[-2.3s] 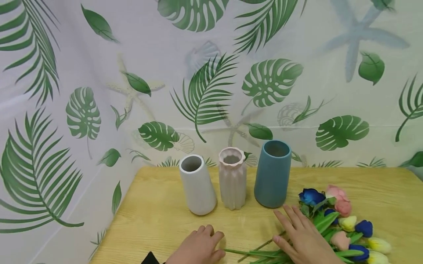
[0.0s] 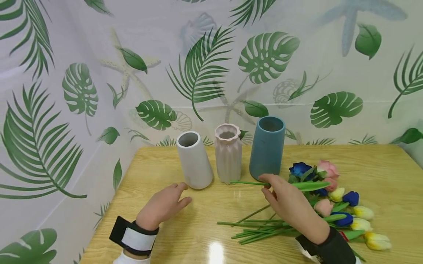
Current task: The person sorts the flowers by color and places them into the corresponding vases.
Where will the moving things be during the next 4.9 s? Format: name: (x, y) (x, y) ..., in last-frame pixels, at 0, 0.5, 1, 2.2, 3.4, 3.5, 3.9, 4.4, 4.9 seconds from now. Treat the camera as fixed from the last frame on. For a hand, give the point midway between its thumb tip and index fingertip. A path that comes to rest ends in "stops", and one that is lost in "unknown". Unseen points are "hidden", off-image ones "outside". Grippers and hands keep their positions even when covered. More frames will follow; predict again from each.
pink tulip: (301, 186) (302, 181) (302, 185) (297, 172) (328, 157) (333, 159) (307, 180) (271, 193) (268, 172)
left hand: (198, 190) (200, 188) (194, 187) (195, 189) (224, 154) (226, 151) stops
right hand: (262, 182) (267, 171) (278, 174) (273, 173) (292, 155) (292, 155) (272, 153) (249, 157) (243, 146)

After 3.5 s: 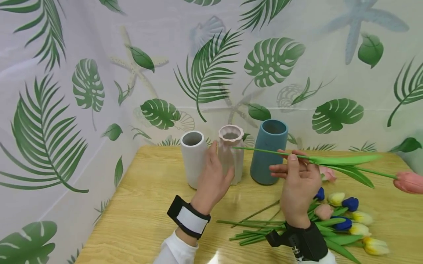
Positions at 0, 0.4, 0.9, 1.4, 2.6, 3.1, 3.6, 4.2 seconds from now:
pink tulip: (334, 163) (310, 182) (276, 193) (272, 173) (228, 127) stops
right hand: (294, 158) (276, 154) (254, 157) (248, 147) (242, 151) (241, 158) (247, 171) (258, 190)

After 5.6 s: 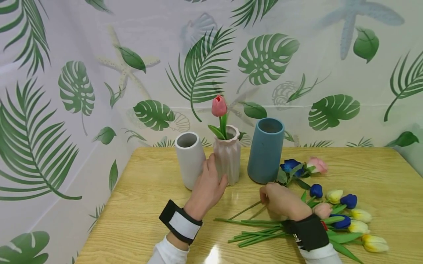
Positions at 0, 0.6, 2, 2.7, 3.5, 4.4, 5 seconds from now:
blue rose: (283, 178) (283, 175) (285, 168) (293, 164) (332, 170) (308, 169) (291, 127)
left hand: (225, 161) (225, 161) (225, 161) (225, 163) (256, 166) (263, 154) (262, 154)
right hand: (268, 198) (262, 191) (270, 160) (272, 158) (291, 152) (284, 139) (277, 132)

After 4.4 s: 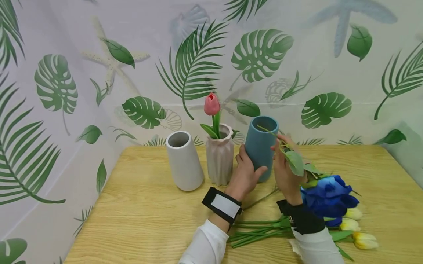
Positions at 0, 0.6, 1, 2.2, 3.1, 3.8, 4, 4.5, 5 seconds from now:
blue rose: (302, 168) (285, 125) (280, 121) (262, 122) stops
pink rose: (272, 193) (272, 193) (272, 193) (272, 193) (272, 193) (268, 195) (268, 195) (268, 181) (272, 166)
left hand: (256, 152) (256, 153) (256, 152) (254, 152) (252, 170) (249, 195) (240, 206) (223, 203) (221, 201)
right hand: (278, 138) (271, 130) (270, 132) (271, 131) (268, 173) (261, 197) (262, 195) (259, 184) (263, 165)

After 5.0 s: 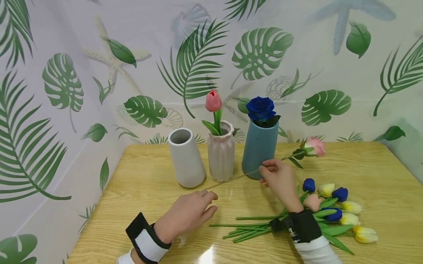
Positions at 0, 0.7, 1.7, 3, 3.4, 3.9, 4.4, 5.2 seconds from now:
pink rose: (272, 164) (279, 166) (277, 160) (322, 193) (327, 187) (318, 182) (324, 162) (327, 157)
left hand: (222, 198) (221, 191) (221, 151) stops
right hand: (263, 162) (274, 161) (272, 155) (280, 165) (280, 158) (272, 154) (280, 141) (285, 137)

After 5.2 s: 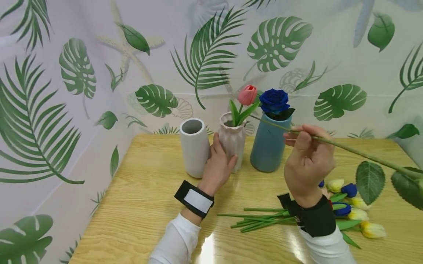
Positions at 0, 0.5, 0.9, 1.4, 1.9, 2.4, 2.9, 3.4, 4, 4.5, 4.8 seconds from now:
pink rose: (354, 151) (289, 95) (244, 94) (236, 109) stops
pale peach tulip: (278, 215) (278, 215) (278, 215) (278, 215) (278, 215) (278, 215) (278, 215) (278, 215) (302, 207) (305, 205) (303, 203)
right hand: (304, 131) (257, 112) (248, 117) (243, 147) (251, 176) (249, 198) (262, 192) (267, 186) (255, 201) (255, 205) (249, 199)

